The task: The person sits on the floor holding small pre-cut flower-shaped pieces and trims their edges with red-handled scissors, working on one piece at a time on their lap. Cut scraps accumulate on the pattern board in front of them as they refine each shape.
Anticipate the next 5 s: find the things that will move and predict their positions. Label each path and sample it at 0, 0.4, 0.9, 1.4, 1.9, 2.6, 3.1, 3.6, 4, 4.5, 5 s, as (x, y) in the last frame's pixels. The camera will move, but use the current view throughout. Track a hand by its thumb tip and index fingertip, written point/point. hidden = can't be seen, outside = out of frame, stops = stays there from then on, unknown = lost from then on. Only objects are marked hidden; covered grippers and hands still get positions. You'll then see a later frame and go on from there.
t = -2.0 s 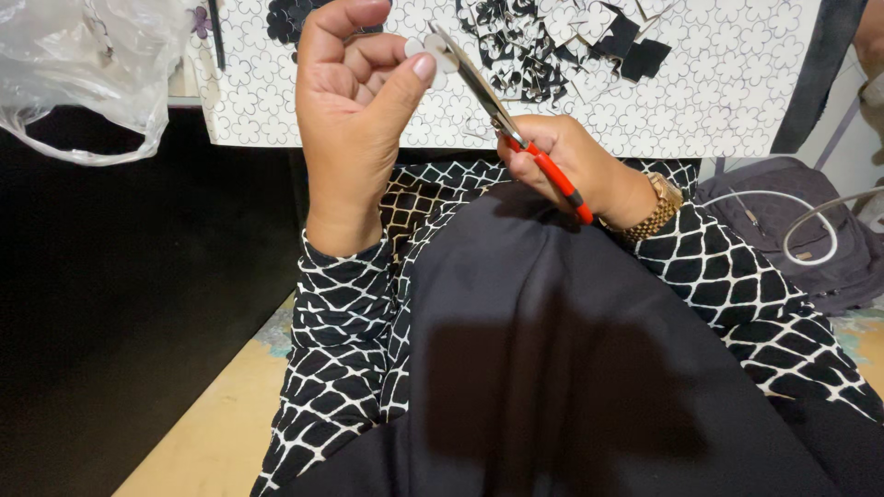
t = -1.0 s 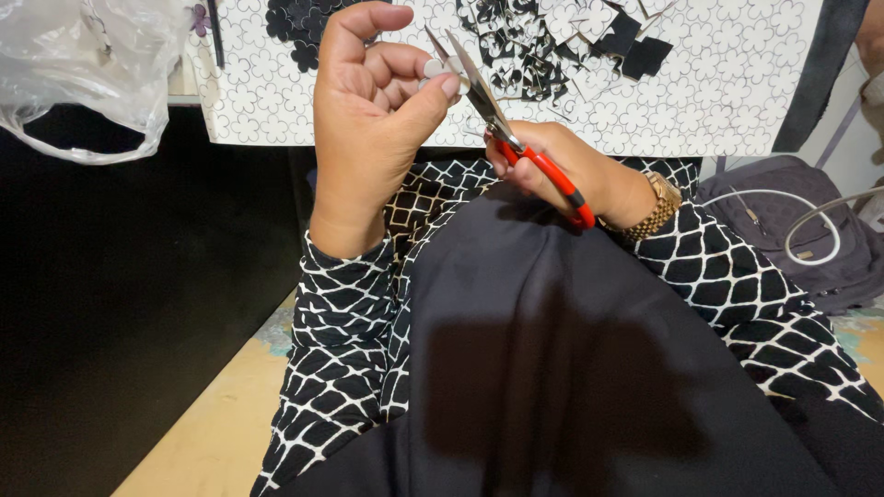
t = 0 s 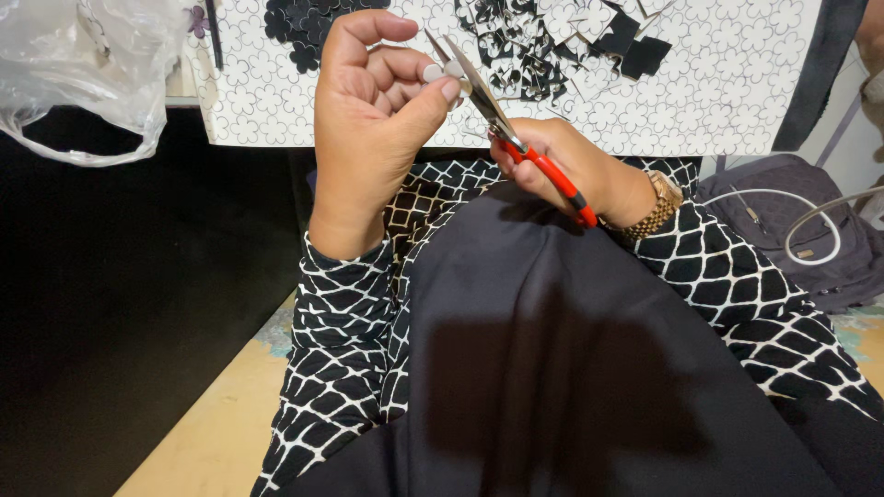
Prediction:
red-handled scissors: (510, 137) (510, 137) (510, 138) (512, 143) (508, 139) (515, 137) (513, 137) (569, 70) (611, 45) (605, 37) (608, 39)
small white flower cutout: (446, 77) (440, 76) (451, 80) (445, 83) (453, 80) (464, 89) (461, 89) (417, 27) (439, 2) hidden hidden
left hand: (449, 85)/(409, 27) (444, 84)/(398, 23) (452, 90)/(405, 25) (449, 91)/(399, 27) (454, 85)/(413, 39) (464, 95)/(420, 52) (460, 94)/(420, 44) (418, 44)/(407, 7) (435, 18)/outside outside outside
right hand: (516, 172)/(513, 173) (518, 173)/(516, 173) (516, 177)/(507, 172) (519, 181)/(514, 177) (518, 179)/(476, 154) (524, 174)/(503, 165) (522, 180)/(511, 172) (585, 80)/(538, 114) (643, 16)/(568, 69) (625, 4)/(558, 58) (627, 1)/(563, 51)

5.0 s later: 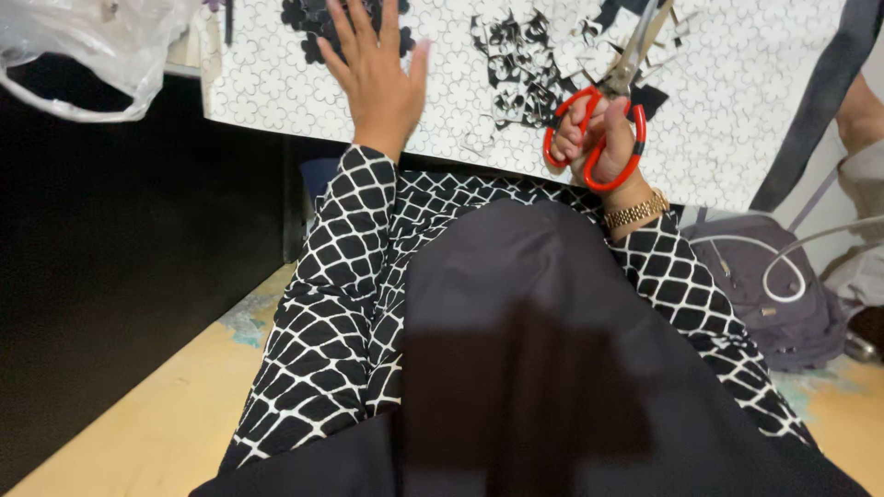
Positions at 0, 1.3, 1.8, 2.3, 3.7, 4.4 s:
red-handled scissors: (610, 95) (686, 125) (684, 119) (682, 121) (685, 126) (687, 130)
bunch of black and white scraps: (519, 72) (537, 95) (539, 93) hidden (531, 91) (553, 92)
left hand: (431, 25)/outside (540, 101)/(519, 55) (533, 95)/(527, 19) unknown
right hand: (632, 66)/(568, 99) (732, 94)/(658, 111) (723, 88)/(657, 104) (711, 83)/(657, 97) (700, 84)/(663, 104) (699, 85)/(663, 104)

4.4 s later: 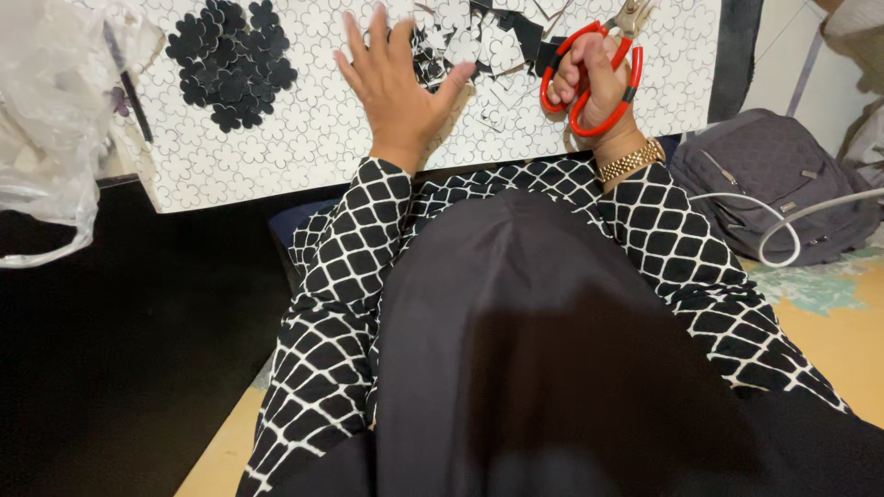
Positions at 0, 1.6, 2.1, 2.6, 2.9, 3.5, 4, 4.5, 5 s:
red-handled scissors: (616, 36) hidden hidden (540, 30) stops
bunch of black and white scraps: (439, 50) (455, 79) (459, 99) (430, 85) (383, 81) (406, 76) (580, 87) (673, 176) hidden
left hand: (485, 45)/outside (478, 104)/(443, 9) (473, 90)/(464, 64) (386, 53)/outside (341, 28)/outside (376, 30)/outside (420, 50)/(376, 10) (433, 51)/(387, 4) (457, 89)/(429, 51)

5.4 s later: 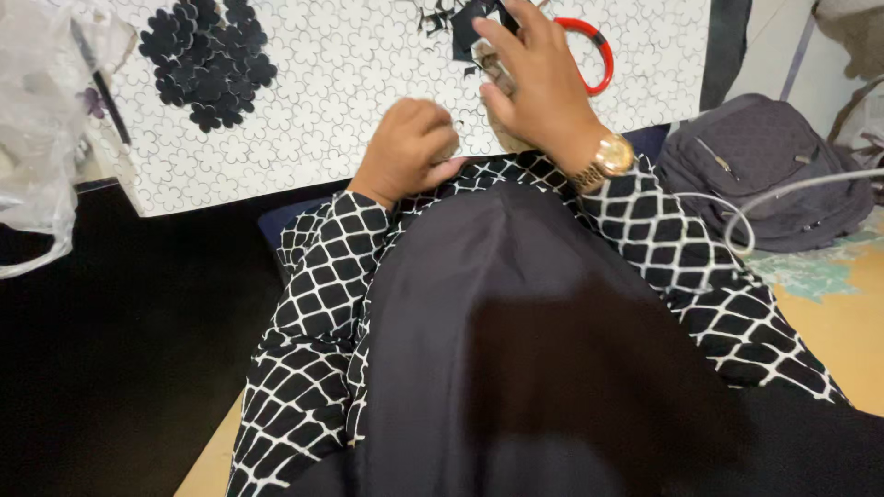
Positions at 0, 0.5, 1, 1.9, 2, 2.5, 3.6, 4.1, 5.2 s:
red-handled scissors: (555, 30) (555, 30) (544, 27) (583, 14) outside (544, 3) (547, 79) (473, 113) (488, 116)
square piece with flower outline: (467, 39) (467, 39) (466, 52) (466, 60) (464, 53) (432, 4) (456, 35) (398, 19) (423, 33)
left hand: (465, 158)/(454, 138) (476, 151)/(479, 118) (464, 53)/(456, 43) (484, 52)/(465, 34) (481, 43)/(465, 30) (466, 21)/outside (437, 62)/(429, 43) (401, 48)/(389, 54) (432, 63)/(420, 69)
right hand: (482, 79)/(478, 22) (472, 26)/outside (548, 72)/(572, 25) (532, 28)/(554, 33) (535, 21)/(549, 25) (497, 34)/(521, 9) (493, 104)/(520, 73) (473, 163)/(445, 121) (487, 142)/(461, 138)

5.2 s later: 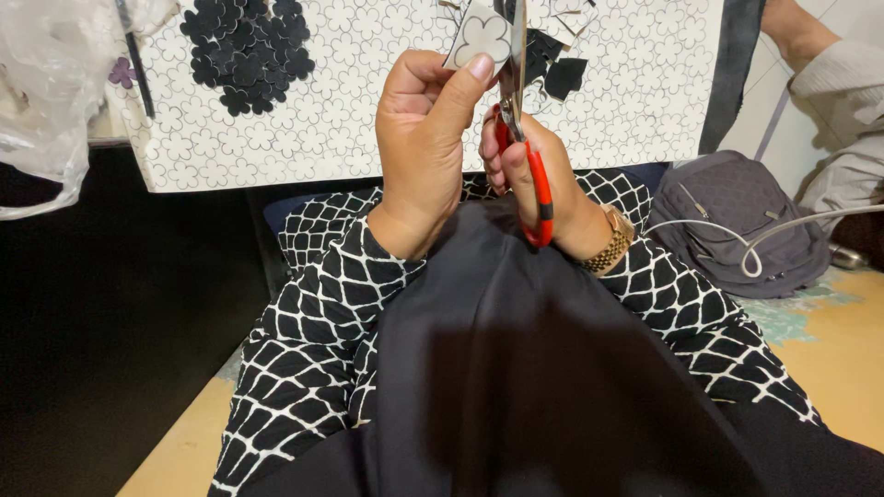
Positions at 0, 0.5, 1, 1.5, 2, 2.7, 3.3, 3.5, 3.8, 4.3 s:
red-handled scissors: (517, 130) (513, 132) (511, 131) (542, 163) (552, 203) (560, 215) (563, 215) (561, 213) (561, 213) (558, 206)
square piece with flower outline: (481, 40) (469, 37) (461, 37) (490, 51) (503, 94) (505, 124) (514, 127) (510, 130) (508, 132) (504, 123)
left hand: (477, 71)/(463, 76) (462, 62)/(447, 75) (456, 61)/(440, 73) (478, 83)/(462, 91) (490, 126)/(477, 132) (492, 152)/(479, 153) (504, 152)/(486, 157) (502, 155)/(484, 156) (496, 154)/(485, 148) (491, 147)/(474, 138)
right hand: (519, 152)/(485, 147) (518, 155)/(494, 164) (519, 157)/(495, 169) (553, 201)/(500, 170) (562, 248)/(511, 207) (563, 261)/(528, 220) (568, 264)/(538, 231) (567, 263)/(541, 235) (567, 263)/(547, 242) (557, 251)/(546, 240)

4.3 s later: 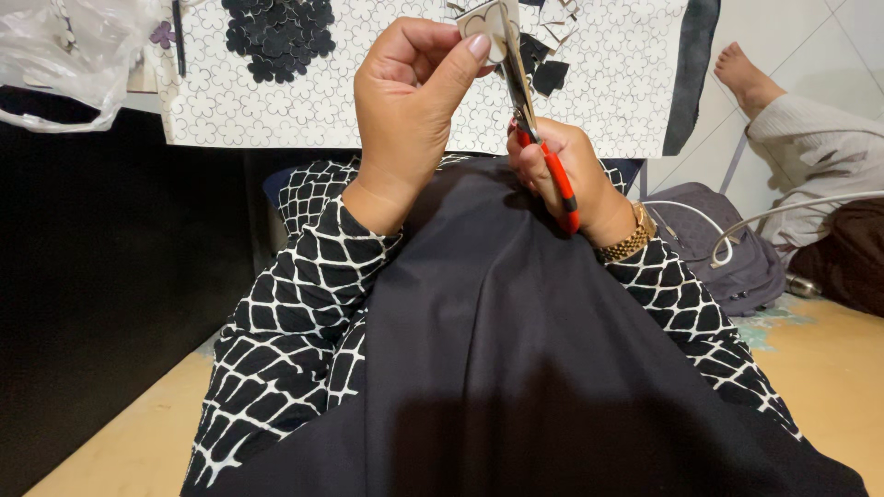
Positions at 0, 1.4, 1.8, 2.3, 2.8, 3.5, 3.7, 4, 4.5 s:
square piece with flower outline: (486, 29) (490, 53) (490, 65) (507, 77) (507, 77) (494, 74) (487, 68) (477, 61) (467, 49)
left hand: (475, 48)/(463, 43) (478, 59)/(464, 59) (492, 73)/(483, 61) (502, 81)/(494, 84) (506, 85)/(498, 91) (489, 72)/(481, 82) (481, 65)/(473, 75) (475, 56)/(467, 65) (471, 48)/(475, 26)
right hand: (525, 151)/(519, 166) (519, 160)/(512, 159) (535, 160)/(503, 152) (539, 157)/(500, 142) (535, 149)/(510, 154) (530, 151)/(506, 153) (526, 149)/(511, 158) (517, 145)/(516, 161) (528, 139)/(501, 140)

